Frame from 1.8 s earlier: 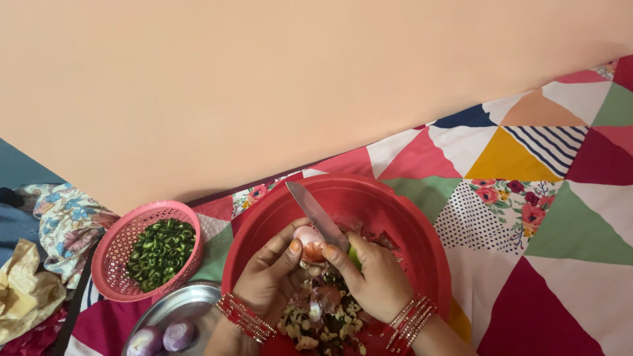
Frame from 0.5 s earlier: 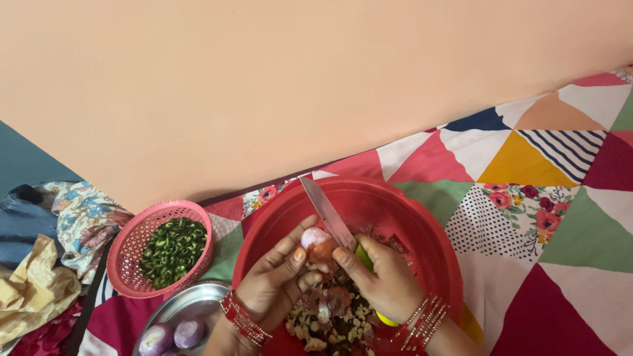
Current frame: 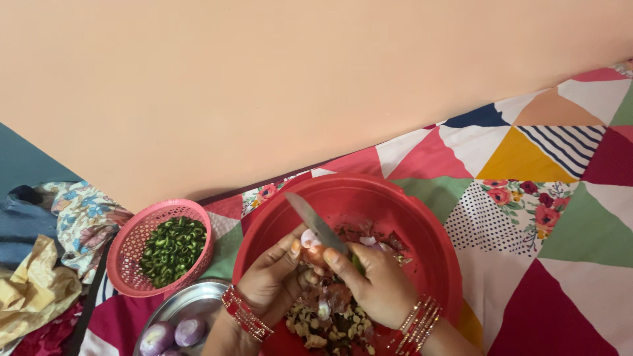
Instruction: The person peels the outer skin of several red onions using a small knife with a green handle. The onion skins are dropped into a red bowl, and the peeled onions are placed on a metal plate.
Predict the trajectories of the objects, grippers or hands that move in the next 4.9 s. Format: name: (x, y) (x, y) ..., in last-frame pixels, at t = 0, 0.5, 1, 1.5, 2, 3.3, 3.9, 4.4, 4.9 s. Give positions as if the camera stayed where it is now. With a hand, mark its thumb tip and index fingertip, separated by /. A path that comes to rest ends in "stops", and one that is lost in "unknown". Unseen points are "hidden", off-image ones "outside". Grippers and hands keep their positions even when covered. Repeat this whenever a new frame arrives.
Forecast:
green-handled knife: (335, 244) (333, 243) (333, 244) (347, 237) (344, 241) (349, 237) (344, 243) (347, 241) (359, 235)
small red onion: (314, 245) (311, 246) (294, 227) (309, 239) (319, 242) (309, 236) (319, 242) (322, 239) (326, 234)
left hand: (298, 248)/(314, 225) (297, 245)/(313, 224) (278, 232)/(285, 209) (291, 245)/(306, 218) (303, 250)/(319, 222) (295, 244)/(307, 216) (306, 249)/(323, 224) (308, 244)/(324, 221) (317, 239)/(321, 216)
right hand: (331, 258)/(333, 267) (326, 255)/(336, 265) (327, 258)/(341, 262) (348, 237)/(350, 263) (330, 255)/(343, 248) (335, 252)/(344, 239) (337, 246)/(337, 260) (337, 249)/(339, 264) (346, 238)/(350, 230)

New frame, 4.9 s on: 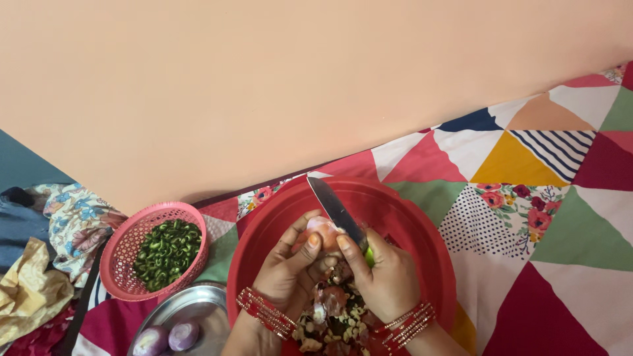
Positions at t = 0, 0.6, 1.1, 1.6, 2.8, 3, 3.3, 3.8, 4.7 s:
green-handled knife: (356, 235) (356, 233) (349, 236) (342, 241) (344, 239) (343, 240) (341, 239) (359, 228) (322, 249)
small red onion: (323, 234) (300, 227) (320, 240) (313, 233) (316, 241) (317, 240) (314, 236) (299, 227) (306, 228)
left hand: (314, 239)/(318, 216) (270, 223)/(292, 208) (306, 239)/(318, 227) (300, 231)/(309, 226) (301, 248)/(317, 219) (303, 247)/(316, 218) (303, 241)/(314, 216) (274, 227)/(289, 208) (292, 232)/(298, 216)
right hand: (343, 239)/(347, 230) (336, 246)/(350, 237) (334, 244)/(339, 237) (336, 249)/(329, 250) (332, 252)/(338, 251) (331, 249)/(325, 240) (332, 242)/(333, 247) (345, 236)/(347, 244) (315, 262)/(333, 269)

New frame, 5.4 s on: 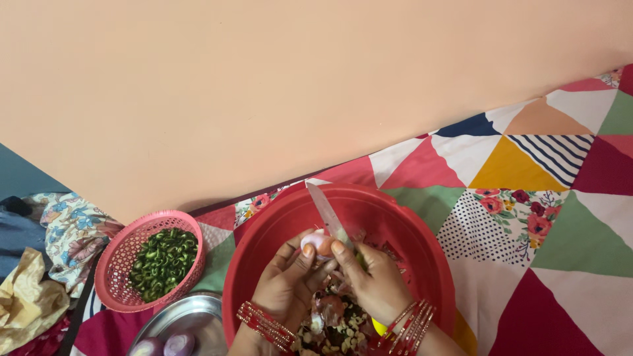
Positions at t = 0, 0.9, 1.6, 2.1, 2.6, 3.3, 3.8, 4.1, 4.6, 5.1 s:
small red onion: (318, 244) (316, 249) (298, 239) (303, 241) (315, 250) (320, 247) (324, 244) stops
left hand: (307, 248)/(316, 234) (313, 258)/(315, 233) (315, 244)/(294, 221) (286, 244)/(293, 215) (307, 259)/(318, 228) (312, 260)/(324, 231) (315, 254)/(323, 220) (315, 255)/(335, 232) (328, 260)/(325, 223) (326, 259)/(336, 234)
right hand: (337, 246)/(329, 251) (340, 247)/(341, 273) (356, 243)/(336, 254) (337, 257)/(341, 258) (319, 272)/(333, 253) (321, 265)/(341, 264) (334, 256)/(332, 266) (333, 267)/(332, 265) (339, 258)/(325, 265) (337, 258)/(332, 265)

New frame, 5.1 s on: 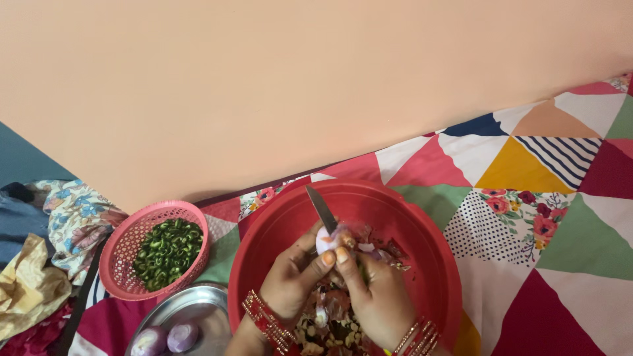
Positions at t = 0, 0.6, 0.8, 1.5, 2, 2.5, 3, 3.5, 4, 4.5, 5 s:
green-handled knife: (341, 244) (350, 240) (357, 234) (374, 234) (357, 239) (348, 244) (379, 226) (354, 236) (341, 246) (341, 252) (330, 255)
small red onion: (331, 240) (330, 237) (326, 245) (312, 239) (323, 242) (321, 261) (312, 251) (311, 247) (314, 249) (318, 252) (313, 243)
left hand: (331, 255)/(340, 230) (333, 254)/(330, 219) (338, 256)/(325, 230) (311, 262)/(302, 235) (322, 264)/(318, 229) (317, 261)/(320, 237) (294, 258)/(305, 233) (307, 262)/(304, 222) (305, 261)/(309, 224) (309, 262)/(320, 231) (314, 259)/(314, 222)
right hand: (341, 254)/(336, 261) (345, 243)/(340, 269) (349, 245)/(361, 249) (353, 246)/(374, 252) (334, 256)/(337, 240) (335, 259)/(343, 246) (355, 235)/(360, 235) (342, 247)/(344, 240) (314, 274)/(339, 252) (316, 274)/(339, 265) (327, 264)/(331, 298)

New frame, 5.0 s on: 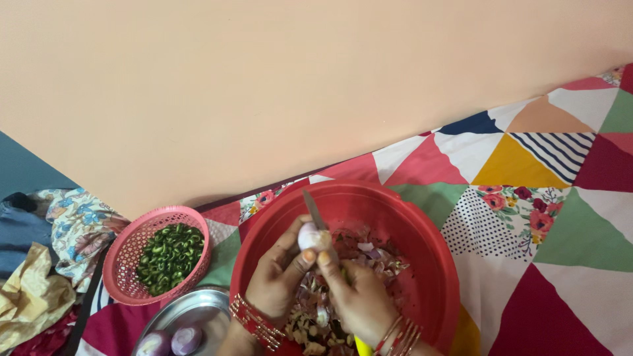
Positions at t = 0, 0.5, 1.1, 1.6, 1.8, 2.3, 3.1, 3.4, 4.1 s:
green-handled knife: (330, 251) (354, 233) (347, 241) (348, 249) (350, 251) (272, 305) hidden hidden hidden
small red onion: (314, 239) (321, 251) (332, 264) (253, 251) (223, 265) outside hidden hidden hidden
left hand: (315, 255)/(314, 220) (319, 250)/(323, 233) (323, 265)/(330, 247) (265, 279)/(250, 234) (227, 288)/(222, 241) outside/(90, 321) unknown
right hand: (327, 260)/(332, 293) (340, 236)/(364, 246) (339, 254)/(332, 255) (327, 269)/(357, 260) (328, 284)/(355, 264) (262, 336)/(286, 307) unknown

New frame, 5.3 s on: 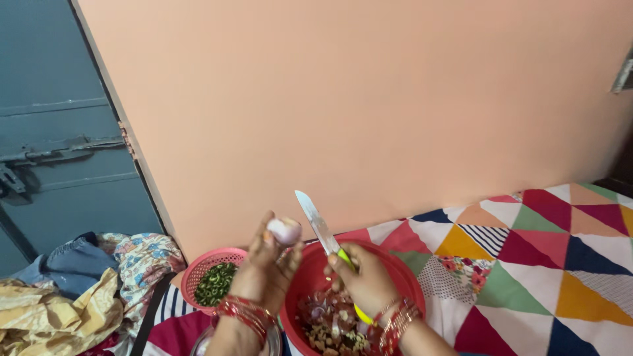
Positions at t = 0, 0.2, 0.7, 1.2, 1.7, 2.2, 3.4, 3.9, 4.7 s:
green-handled knife: (332, 247) (328, 246) (332, 241) (336, 240) (332, 244) (318, 250) (339, 256) (333, 258) (350, 253)
small red onion: (284, 231) (293, 237) (306, 243) (306, 250) (311, 256) (300, 256) (322, 271) (320, 270) (306, 253)
left hand: (268, 232)/(274, 215) (279, 238)/(284, 221) (302, 249)/(302, 228) (301, 249)/(304, 235) (300, 249)/(310, 243) (291, 248)/(298, 248) (319, 249)/(327, 264) (317, 250)/(323, 268) (291, 248)/(302, 249)
right hand: (330, 259)/(329, 261) (327, 259)/(325, 261) (309, 262)/(328, 242) (323, 248)/(327, 245) (327, 246)/(330, 265) (318, 259)/(320, 278) (336, 262)/(339, 274) (334, 262)/(337, 279) (351, 256)/(354, 278)

